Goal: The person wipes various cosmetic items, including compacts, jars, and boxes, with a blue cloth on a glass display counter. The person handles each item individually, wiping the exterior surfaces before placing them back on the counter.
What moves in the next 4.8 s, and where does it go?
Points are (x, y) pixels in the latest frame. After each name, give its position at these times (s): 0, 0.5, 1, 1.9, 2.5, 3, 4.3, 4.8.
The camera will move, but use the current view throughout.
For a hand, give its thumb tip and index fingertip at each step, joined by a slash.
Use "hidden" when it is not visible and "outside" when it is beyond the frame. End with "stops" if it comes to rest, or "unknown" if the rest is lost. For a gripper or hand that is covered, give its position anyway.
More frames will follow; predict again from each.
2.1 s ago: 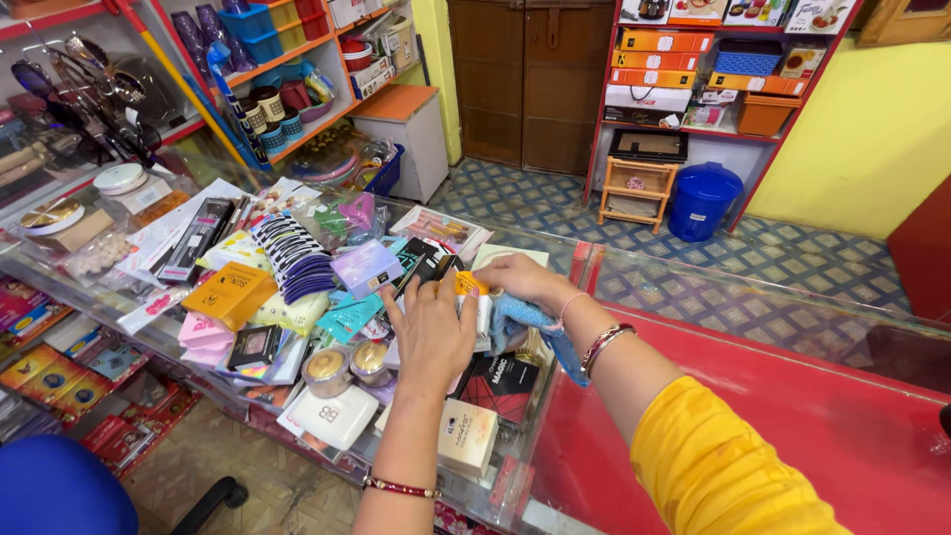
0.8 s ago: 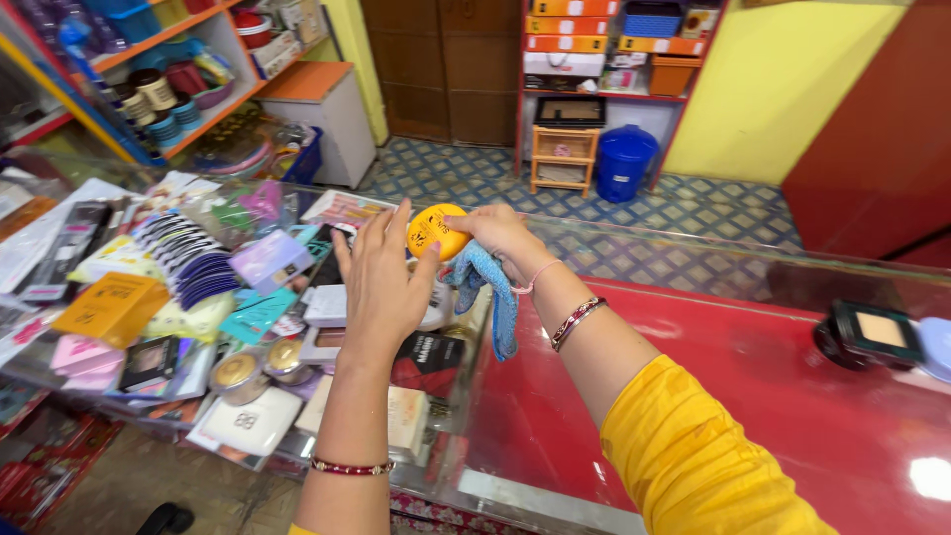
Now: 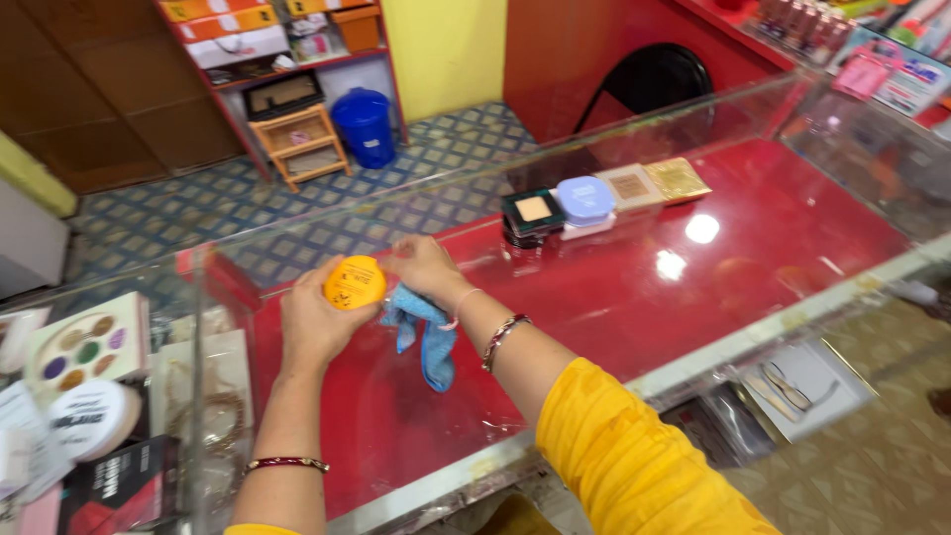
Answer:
round orange compact: (354, 282) (362, 277) (368, 269) (377, 257) (358, 274) (371, 256) (357, 253) (363, 266)
blue cloth: (423, 330) (415, 336) (376, 285) (375, 302) (403, 306) (378, 309) (374, 300) (396, 309)
left hand: (378, 305)/(337, 259) (389, 297)/(343, 256) (371, 278)/(300, 233) (344, 272)/(298, 230) (380, 288)/(304, 233) (350, 270)/(311, 233) (360, 286)/(313, 238) (388, 296)/(333, 242)
right hand: (377, 258)/(394, 250) (420, 328)/(394, 286) (342, 288)/(328, 254) (348, 288)/(342, 261) (365, 249)/(360, 224) (355, 293)/(342, 270) (358, 295)/(341, 276) (384, 284)/(378, 287)

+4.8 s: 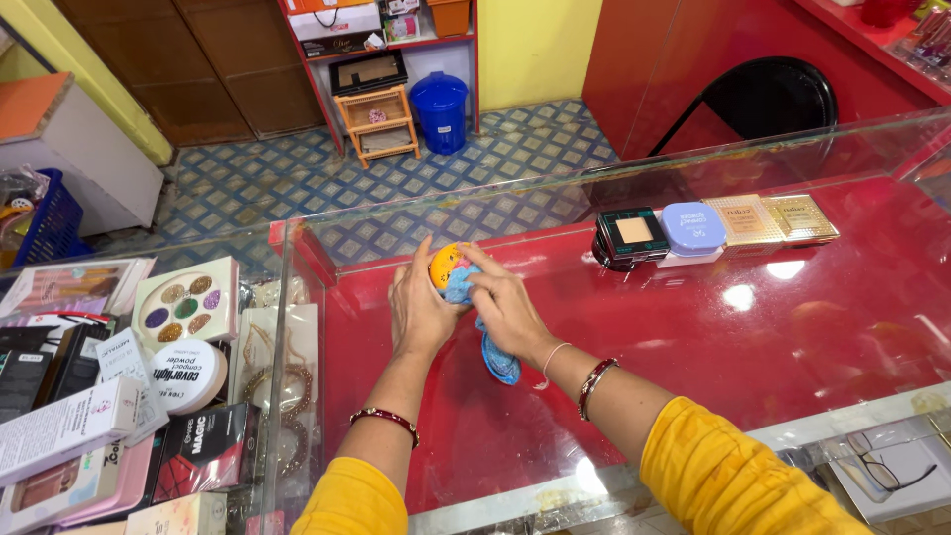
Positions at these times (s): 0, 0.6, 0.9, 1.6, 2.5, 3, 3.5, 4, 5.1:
round orange compact: (452, 267) (454, 264) (452, 263) (476, 250) (459, 261) (449, 268) (430, 276) (428, 272) (443, 256)
blue cloth: (483, 320) (483, 313) (478, 299) (472, 305) (472, 312) (466, 314) (461, 317) (448, 316) (463, 288)
left hand: (473, 302)/(426, 238) (474, 289)/(438, 238) (462, 280)/(438, 239) (451, 281)/(445, 258) (459, 287)/(448, 256) (463, 287)/(449, 256) (459, 283)/(435, 263) (448, 275)/(425, 261) (453, 272)/(431, 237)
right hand: (475, 292)/(466, 293) (496, 256)/(498, 253) (493, 262)/(499, 241) (435, 287)/(423, 255) (434, 262)/(421, 248) (481, 236)/(472, 238) (441, 268)/(446, 248) (461, 253)/(453, 251) (473, 230)/(467, 225)

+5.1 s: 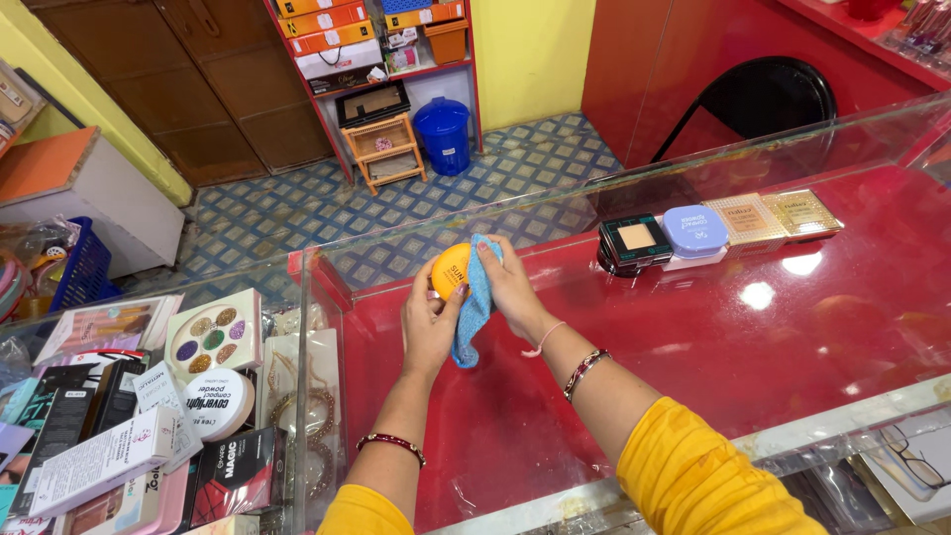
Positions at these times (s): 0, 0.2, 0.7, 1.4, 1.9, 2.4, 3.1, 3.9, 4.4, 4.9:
blue cloth: (474, 302) (468, 309) (481, 309) (476, 319) (484, 324) (482, 323) (475, 326) (471, 321) (468, 322) (459, 321)
left hand: (464, 287)/(441, 255) (455, 285)/(434, 257) (441, 275)/(446, 277) (434, 275)/(443, 276) (441, 275)/(438, 263) (441, 275)/(436, 254) (434, 276)/(432, 260) (438, 277)/(435, 263) (440, 276)/(434, 263) (429, 274)/(429, 257)
right hand: (480, 245)/(475, 241) (475, 265)/(474, 245) (474, 260)/(469, 245) (477, 278)/(475, 247) (476, 291)/(472, 248) (475, 283)/(471, 249) (473, 289)/(469, 258) (483, 279)/(488, 265) (482, 282)/(471, 263) (470, 292)/(451, 265)

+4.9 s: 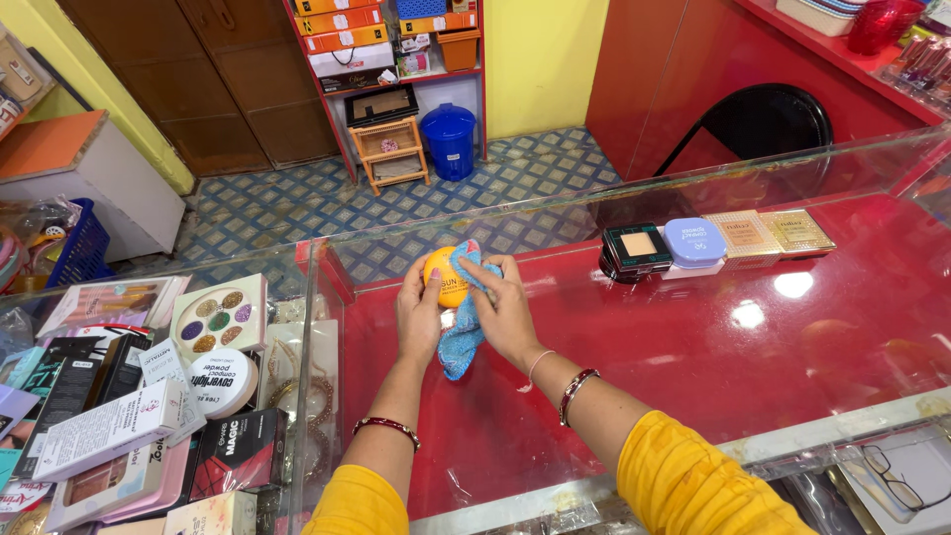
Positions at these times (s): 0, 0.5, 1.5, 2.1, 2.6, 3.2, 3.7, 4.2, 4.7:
round orange compact: (447, 276) (451, 272) (444, 283) (450, 275) (448, 276) (443, 278) (421, 273) (423, 286) (446, 289)
blue cloth: (462, 317) (459, 330) (466, 340) (468, 334) (467, 332) (466, 332) (448, 332) (446, 336) (466, 392)
left hand: (435, 270)/(435, 254) (433, 271)/(435, 256) (422, 271)/(429, 252) (473, 297)/(427, 241) (472, 297)/(428, 249) (470, 302)/(427, 250) (414, 269)/(442, 263) (403, 271)/(438, 259) (428, 271)/(442, 268)
right hand: (475, 289)/(458, 262) (475, 315)/(452, 306) (477, 295)/(473, 268) (479, 288)/(480, 254) (477, 291)/(478, 256) (487, 306)/(474, 256) (442, 270)/(437, 237) (442, 273)/(439, 237) (481, 356)/(466, 314)

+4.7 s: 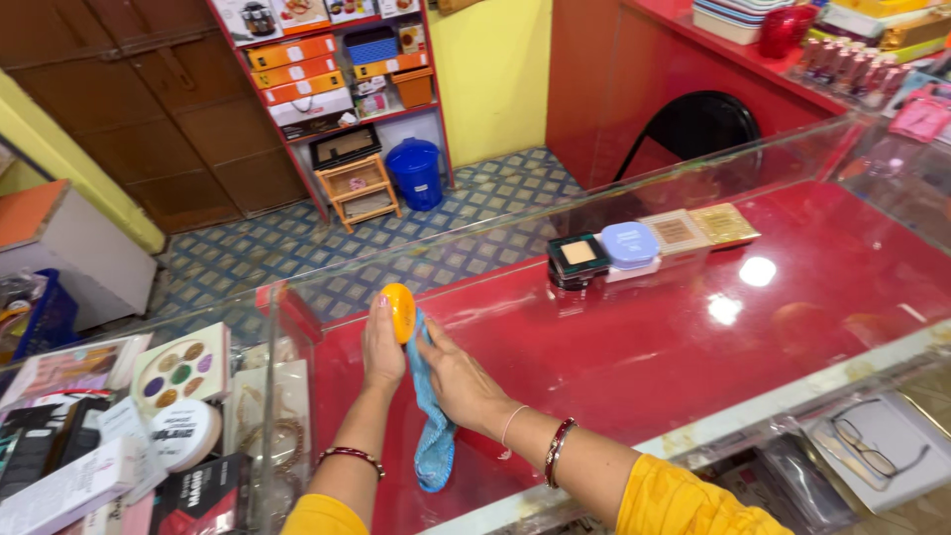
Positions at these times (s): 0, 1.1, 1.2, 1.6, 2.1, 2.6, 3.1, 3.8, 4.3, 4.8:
round orange compact: (398, 312) (524, 279) (524, 279) (523, 276) (525, 280) (525, 277) (520, 270) stops
blue cloth: (429, 409) (498, 384) (498, 384) (498, 384) (498, 384) (498, 384) (493, 394) (393, 429) (190, 474) outside
left hand: (380, 297)/(396, 293) (500, 273)/(496, 268) (501, 273)/(496, 267) (502, 272)/(496, 266) (502, 273)/(495, 267) (505, 281)/(487, 261) (513, 328)/(495, 277) (372, 351)/(336, 312) (169, 434)/(146, 397) outside
right hand: (437, 372)/(419, 334) (537, 308)/(537, 284) (536, 312)/(539, 285) (537, 312)/(540, 284) (537, 313)/(534, 284) (535, 317)/(540, 280) (533, 320)/(540, 279) (414, 394)/(373, 343) (225, 422)/(193, 415) outside

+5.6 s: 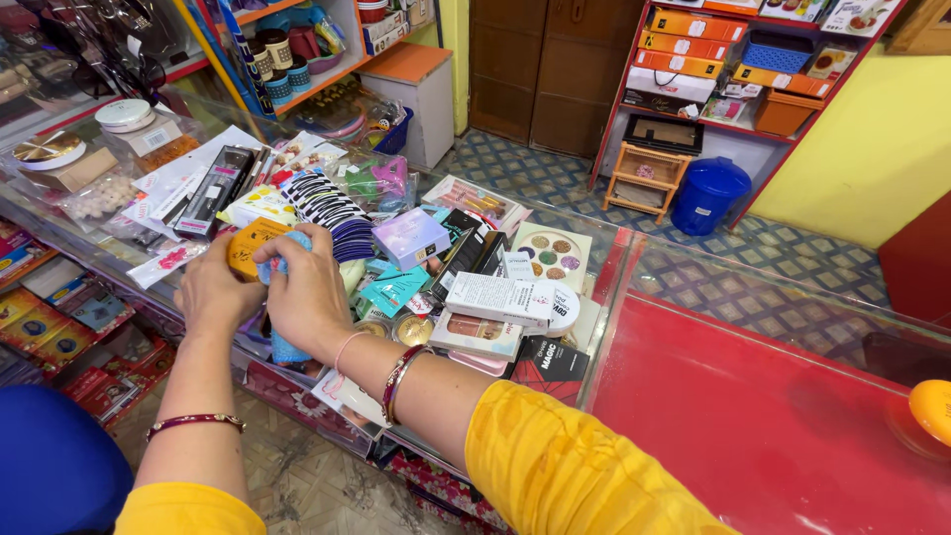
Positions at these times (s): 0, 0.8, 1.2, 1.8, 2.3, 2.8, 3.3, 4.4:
blue cloth: (285, 290) (551, 205) (827, 325) (877, 414) (829, 396) (841, 386) (857, 426) (890, 448)
orange cosmetic box: (256, 247) (469, 188) (697, 299) (754, 371) (761, 372) (759, 381) (787, 376) (793, 380)
left hand: (270, 282)/(227, 232) (506, 216)/(435, 168) (743, 336)/(676, 282) (802, 403)/(744, 365) (784, 410)/(757, 366) (809, 413)/(762, 363) (787, 405)/(763, 365) (790, 426)/(767, 371)
right hand: (278, 271)/(264, 256) (535, 218)/(538, 189) (785, 336)/(796, 299) (851, 419)/(881, 388) (795, 403)/(781, 368) (779, 368)/(789, 337) (802, 411)/(800, 376) (825, 436)/(813, 394)

